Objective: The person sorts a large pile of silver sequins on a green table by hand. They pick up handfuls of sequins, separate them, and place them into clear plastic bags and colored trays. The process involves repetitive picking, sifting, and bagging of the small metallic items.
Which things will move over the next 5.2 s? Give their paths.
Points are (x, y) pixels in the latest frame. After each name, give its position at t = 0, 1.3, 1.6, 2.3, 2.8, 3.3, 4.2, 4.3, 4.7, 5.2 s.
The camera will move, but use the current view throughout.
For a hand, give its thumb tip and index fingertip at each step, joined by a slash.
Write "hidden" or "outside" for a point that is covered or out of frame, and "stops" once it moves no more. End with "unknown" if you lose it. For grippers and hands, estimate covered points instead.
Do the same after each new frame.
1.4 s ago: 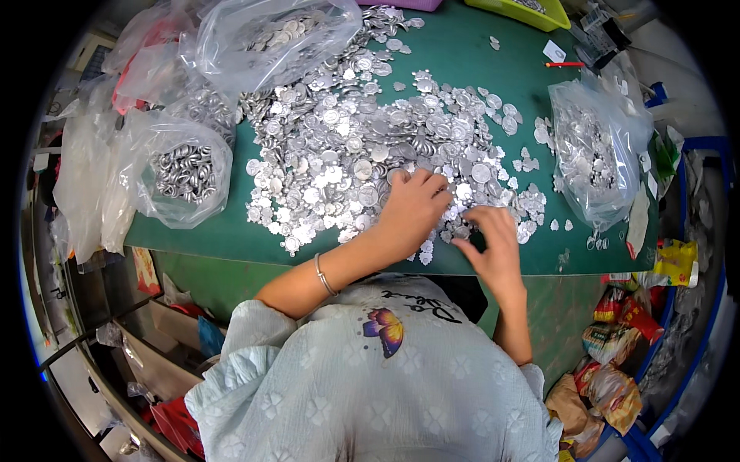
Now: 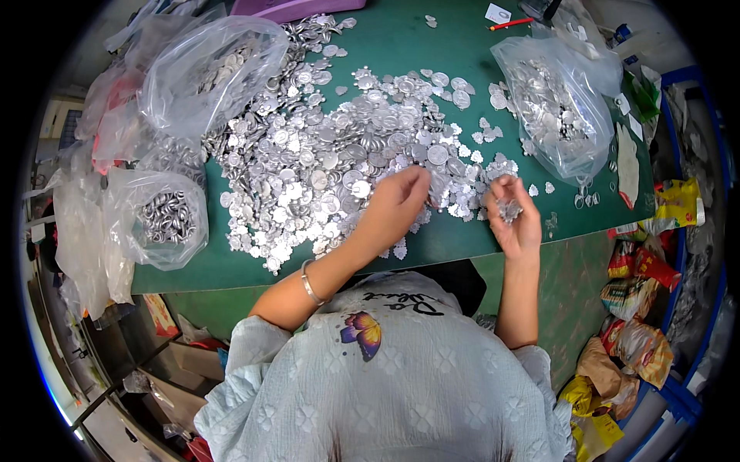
handful of silver sequins: hidden (344, 255) (319, 224) hidden hidden (294, 152) (303, 160) (296, 169) (298, 183) (297, 190)
small handful of silver sequins: (509, 209) hidden hidden hidden hidden (393, 96) (388, 149) (387, 147) (384, 137) (384, 138)
left hand: (427, 186)/(432, 193) (364, 244)/(374, 233) (328, 220)/(319, 203) (304, 185)/(305, 168) (340, 147)/(338, 129) (292, 128)/(305, 131) (322, 155)/(327, 154) (290, 149)/(303, 150) (293, 152)/(306, 162) (311, 171)/(321, 163)
right hand: (518, 180)/(502, 184) (398, 215)/(398, 190) (378, 197)/(372, 182) (354, 164)/(337, 156) (361, 106)/(377, 101) (390, 77)/(383, 81) (374, 154)/(370, 140) (365, 167)/(359, 152) (385, 129)/(378, 130) (367, 166)/(361, 150)

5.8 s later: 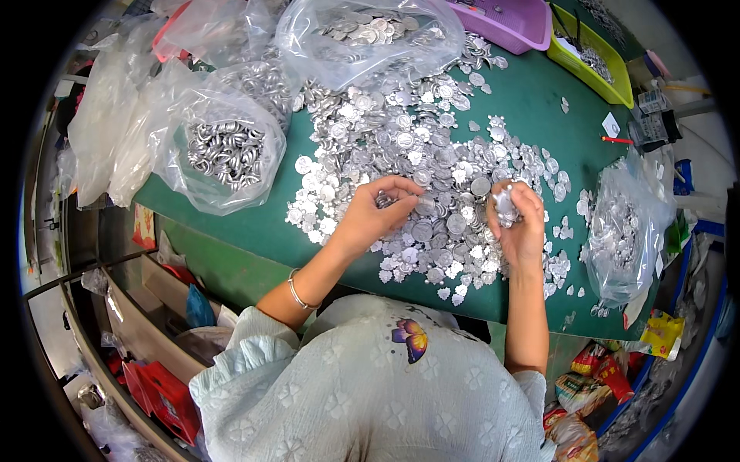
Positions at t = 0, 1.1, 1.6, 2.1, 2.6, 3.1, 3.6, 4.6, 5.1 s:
handful of silver sequins: (386, 200) (388, 195) (380, 214) (367, 191) (368, 168) (369, 147) hidden hidden (411, 223)
small handful of silver sequins: (505, 206) (494, 200) (479, 192) (472, 197) (450, 166) (429, 139) (481, 160) hidden hidden
left hand: (415, 204)/(421, 196) (392, 183)/(410, 172) (393, 184)/(406, 182) (392, 191)/(395, 165) (389, 145)/(386, 128) (386, 149)/(381, 130) (421, 154)/(423, 139) (405, 184)/(428, 187) (411, 193)/(437, 184)
right hand: (512, 192)/(502, 191) (494, 178)/(487, 180) (491, 160)/(474, 161) (472, 166)/(458, 160) (406, 143)/(412, 125) (411, 144)/(415, 127) (485, 131)/(473, 125) (384, 231)/(389, 187) (405, 235)/(421, 179)

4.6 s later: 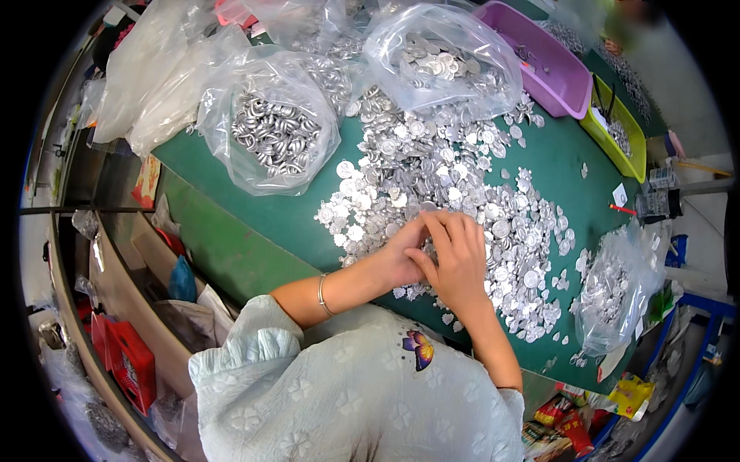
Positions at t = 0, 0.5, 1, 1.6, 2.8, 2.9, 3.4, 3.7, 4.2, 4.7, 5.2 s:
handful of silver sequins: hidden (438, 248) (432, 245) (549, 286) hidden hidden hidden hidden hidden hidden hidden
left hand: (437, 211)/(455, 219) (443, 221)/(465, 218) (428, 217)/(442, 220) (550, 309)/(554, 277) (430, 244)/(445, 225) (433, 253)/(450, 236) (424, 289)/(446, 276) (433, 274)/(453, 258) (444, 266)/(458, 251) (467, 249)/(483, 241) (465, 239)/(471, 234)
right hand: (413, 249)/(429, 211) (434, 257)/(461, 211) (462, 281)/(478, 258) (550, 287)/(552, 274) (485, 263)/(494, 246) (471, 256)/(479, 242) (475, 266)/(484, 251) (466, 251)/(470, 235) (467, 252)/(473, 240) (530, 253)/(527, 234) (507, 251)/(504, 246)

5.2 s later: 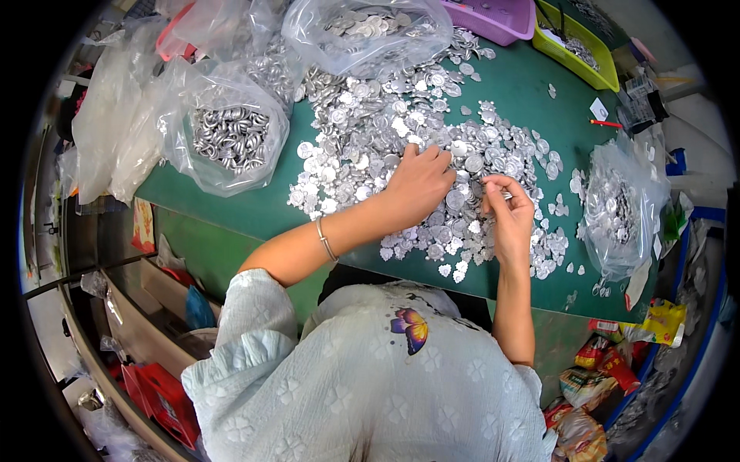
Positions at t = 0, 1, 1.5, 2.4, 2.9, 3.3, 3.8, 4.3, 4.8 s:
handful of curved silver metal pieces: hidden hidden hidden (461, 182) (459, 200) (458, 177) (457, 147) (453, 158) (450, 169)
left hand: (442, 186)/(447, 179) (452, 174)/(458, 166) (449, 169)/(450, 169) (462, 158)/(466, 176) (470, 177)/(482, 194) (491, 177)/(484, 174) (472, 127)/(461, 143) (467, 168)/(474, 160) (451, 146)/(448, 143)
right hand: (486, 185)/(482, 181) (477, 181)/(487, 170) (491, 181)/(495, 172) (508, 191)/(502, 178) (521, 189)/(520, 200) (537, 187)/(521, 211) (534, 188)/(521, 184) (499, 177)/(492, 162) (480, 167)/(482, 168)

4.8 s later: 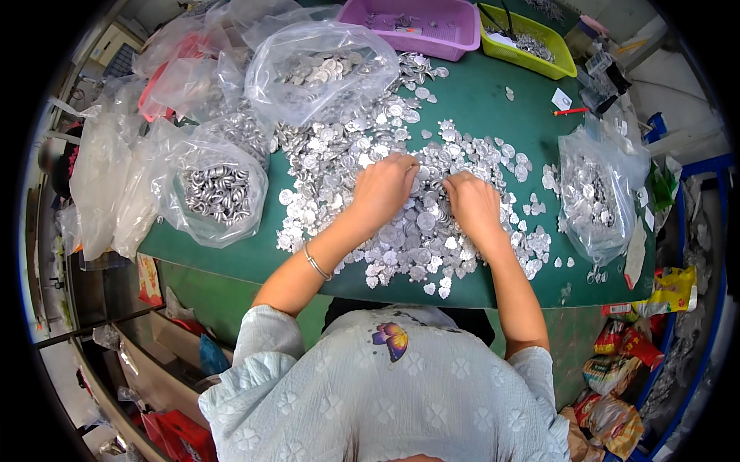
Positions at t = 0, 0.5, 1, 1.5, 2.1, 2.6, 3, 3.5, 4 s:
handful of curved silver metal pieces: (417, 193) (415, 204) (409, 217) (417, 238) (426, 261) (426, 259) (417, 261) (413, 237) (408, 213)
left hand: (416, 171)/(414, 168) (421, 159)/(446, 177) (417, 203)/(426, 196) (432, 293)/(439, 283) (448, 268)/(448, 266) (438, 256)/(445, 250) (430, 244)/(442, 243) (441, 229)/(447, 225) (429, 205)/(421, 183)
right hand: (449, 185)/(452, 185) (429, 194)/(423, 179) (438, 194)/(450, 184) (448, 200)/(451, 185) (475, 198)/(474, 192) (477, 209)/(475, 204) (465, 210)/(465, 195) stops

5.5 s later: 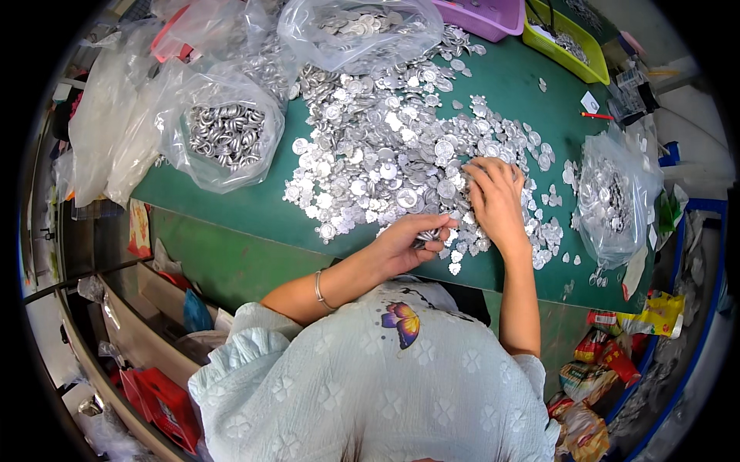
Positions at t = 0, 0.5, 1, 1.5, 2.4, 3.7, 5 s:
handful of curved silver metal pieces: (428, 236) (420, 241) (411, 240) (371, 255) (376, 244) (363, 233) hidden
left hand: (444, 216)/(454, 227) (434, 225)/(448, 221) (416, 219)/(441, 215) (379, 227)/(391, 236) (377, 215)/(401, 220) (368, 209)/(383, 211) (368, 128)/(367, 124)
right hand: (472, 186)/(469, 171) (475, 184)/(473, 168) (482, 181)/(485, 174) (391, 200)/(371, 188) (360, 147)/(354, 121) (383, 177)/(368, 171) (426, 155)/(419, 148)

